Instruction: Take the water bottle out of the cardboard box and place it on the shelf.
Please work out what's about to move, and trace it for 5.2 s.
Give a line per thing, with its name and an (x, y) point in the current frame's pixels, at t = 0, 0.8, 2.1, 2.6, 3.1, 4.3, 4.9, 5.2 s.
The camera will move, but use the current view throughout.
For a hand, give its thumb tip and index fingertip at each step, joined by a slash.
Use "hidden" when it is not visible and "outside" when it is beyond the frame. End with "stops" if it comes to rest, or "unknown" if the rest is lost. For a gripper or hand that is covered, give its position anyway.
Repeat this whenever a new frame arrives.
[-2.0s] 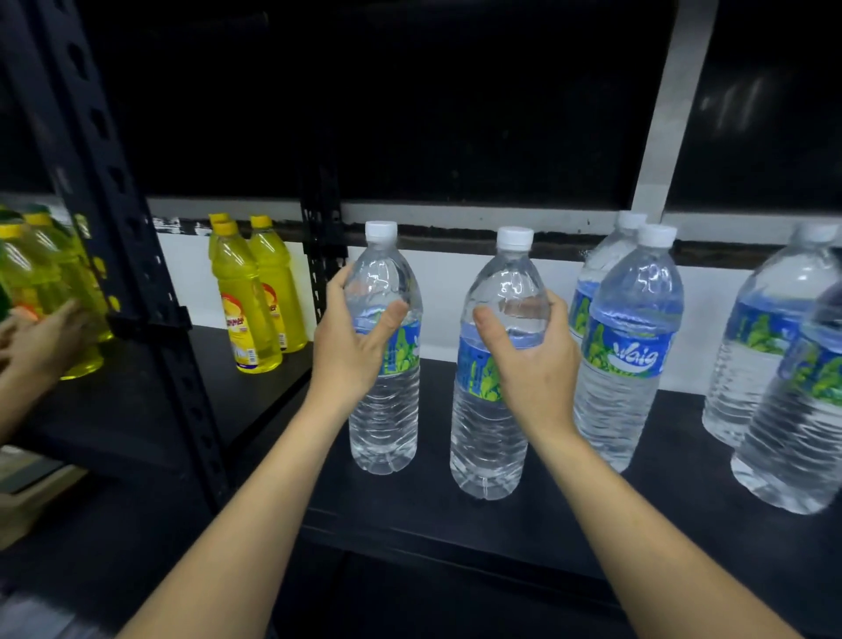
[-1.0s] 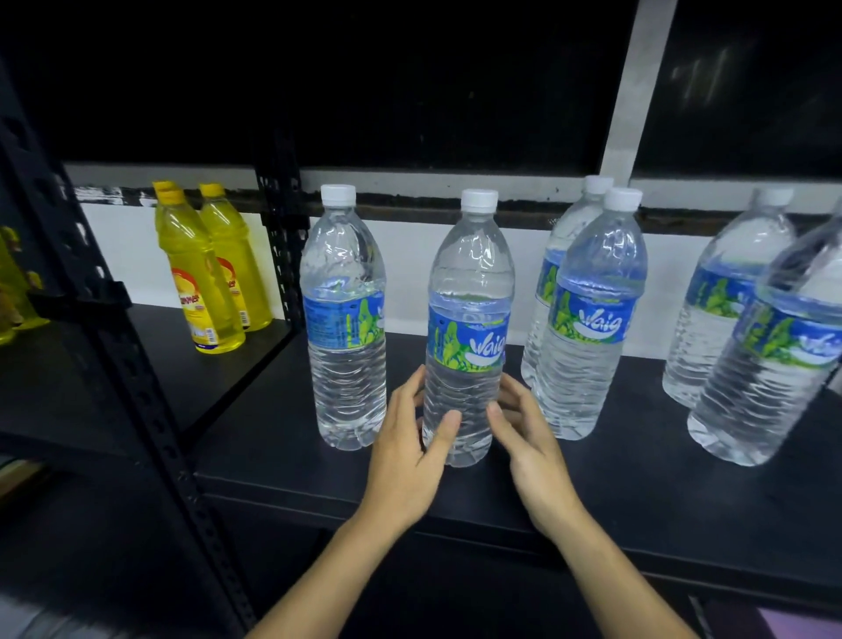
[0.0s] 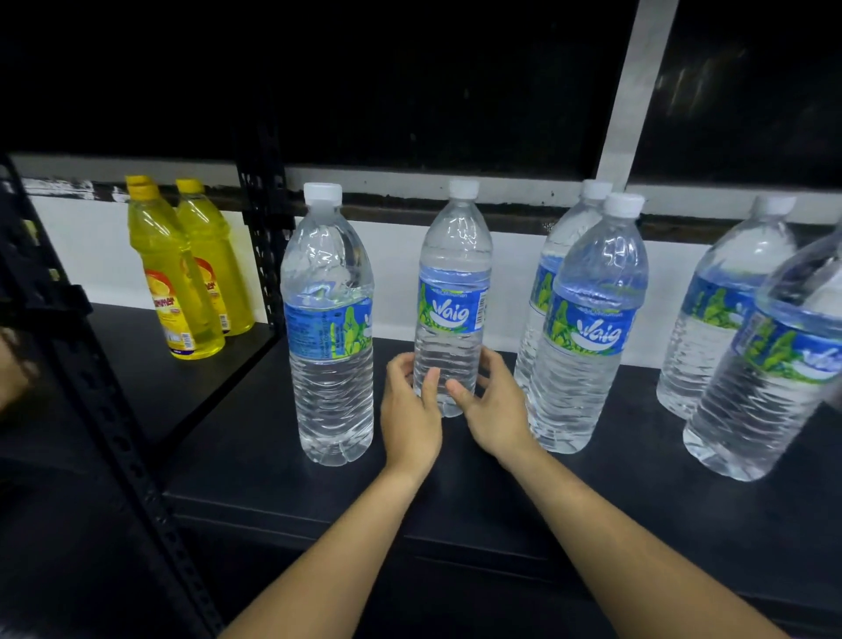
clear water bottle with blue label: (329, 329) (329, 329) (331, 329) (348, 325) (369, 332) (411, 339) (408, 340) (421, 334)
clear water bottle with blue label: (453, 303) (441, 282) (446, 273) stops
left hand: (432, 368)/(419, 356) (425, 358)/(410, 331) (344, 402)/(295, 373) (343, 405)/(313, 376) (346, 405)/(340, 376) (395, 305)/(359, 272) (386, 436)/(370, 382) (397, 425)/(383, 379)
right hand: (447, 388)/(468, 350) (439, 360)/(458, 327) (359, 420)/(368, 386) (371, 410)/(373, 375) (392, 403)/(397, 379) (397, 432)/(413, 374) (402, 434)/(416, 379) (420, 438)/(429, 377)

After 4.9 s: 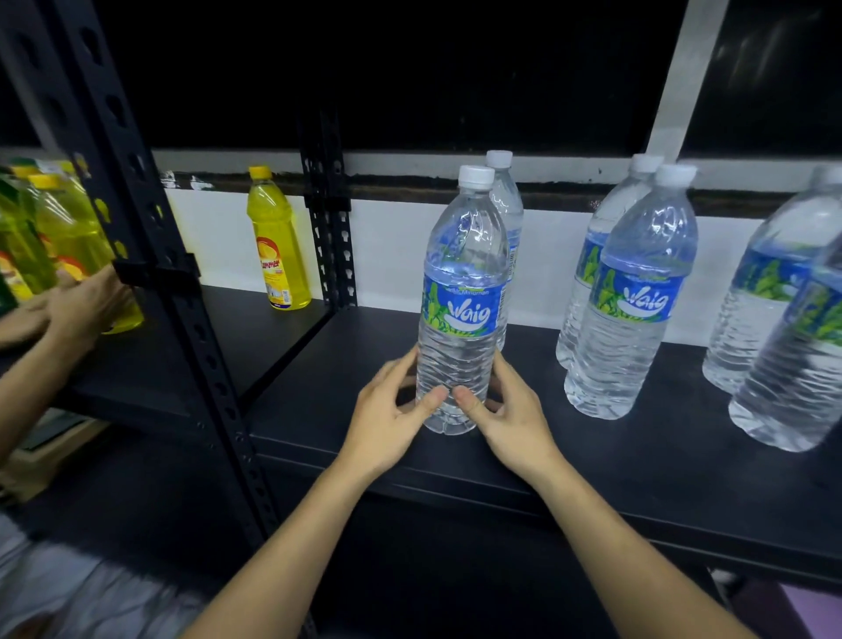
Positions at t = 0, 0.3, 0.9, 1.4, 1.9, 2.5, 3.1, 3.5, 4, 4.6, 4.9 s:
clear water bottle with blue label: (462, 306) (473, 300) (480, 286) stops
left hand: (440, 391)/(425, 345) (449, 383)/(437, 343) (455, 362)/(444, 327) (466, 373)/(447, 333) (463, 376)/(434, 346) outside/(424, 574) unknown
right hand: (455, 390)/(467, 342) (470, 395)/(479, 340) (478, 376)/(499, 325) (484, 378)/(504, 322) (481, 374)/(512, 335) outside/(569, 586) unknown

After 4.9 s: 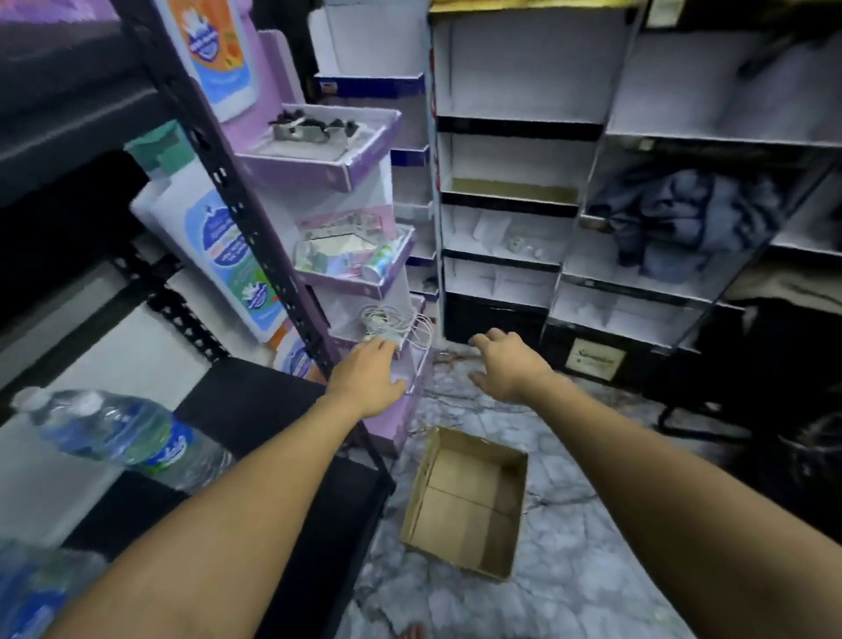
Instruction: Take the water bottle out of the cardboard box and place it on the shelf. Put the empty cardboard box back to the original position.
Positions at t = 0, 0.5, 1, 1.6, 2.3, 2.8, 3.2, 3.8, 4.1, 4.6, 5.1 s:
open brown cardboard box: (466, 502) (466, 502) (467, 498) (470, 506) (523, 410) (609, 337) (673, 318) (673, 279) (668, 272) (668, 296) (656, 344)
left hand: (403, 378)/(393, 349) (427, 419)/(421, 399) (430, 494)/(422, 477) (415, 499)/(418, 488) (453, 388)/(450, 374) (511, 284)/(505, 277) (570, 258)/(564, 252) (589, 214)/(587, 211) (593, 206)/(589, 206) (611, 239)/(603, 237) (605, 297)/(598, 294)
right hand: (471, 372)/(475, 342) (499, 423)/(506, 400) (515, 501)/(521, 487) (525, 523)/(532, 501) (608, 406)/(614, 399) (796, 312)/(792, 299) outside outside (824, 219)/(824, 216) (796, 237)/(806, 240) (758, 303)/(773, 301)

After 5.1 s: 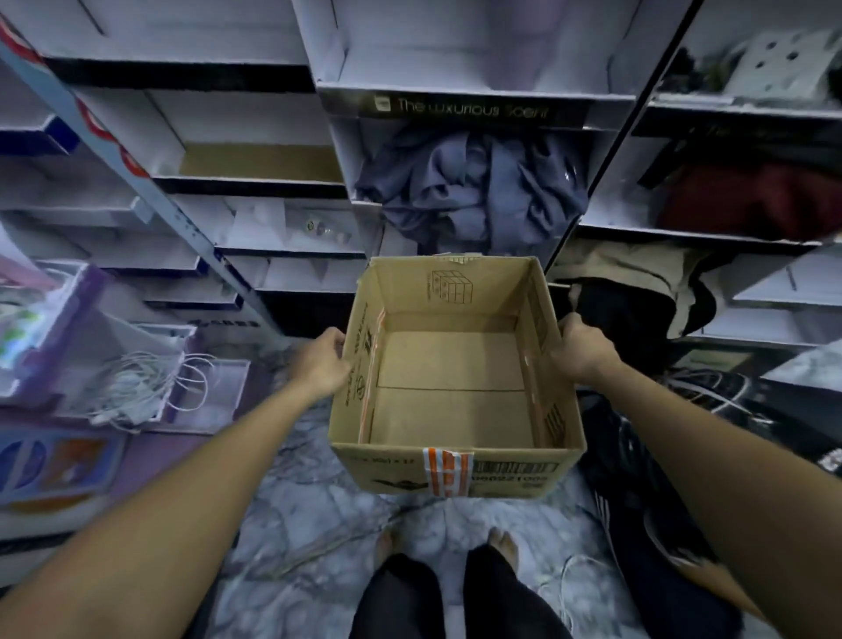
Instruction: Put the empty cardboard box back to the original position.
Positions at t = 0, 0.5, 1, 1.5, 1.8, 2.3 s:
open brown cardboard box: (453, 379) (442, 421) (442, 414) (445, 414) (444, 400) (442, 395)
left hand: (359, 356)/(351, 351) (370, 413)/(371, 402) (384, 418)/(387, 404) (389, 432)/(388, 410) (392, 421)/(390, 397) (387, 410)/(387, 389)
right hand: (541, 343)/(562, 331) (504, 401)/(519, 396) (497, 417)/(500, 409) (495, 432)/(503, 402) (498, 420)/(499, 390) (496, 413)/(496, 385)

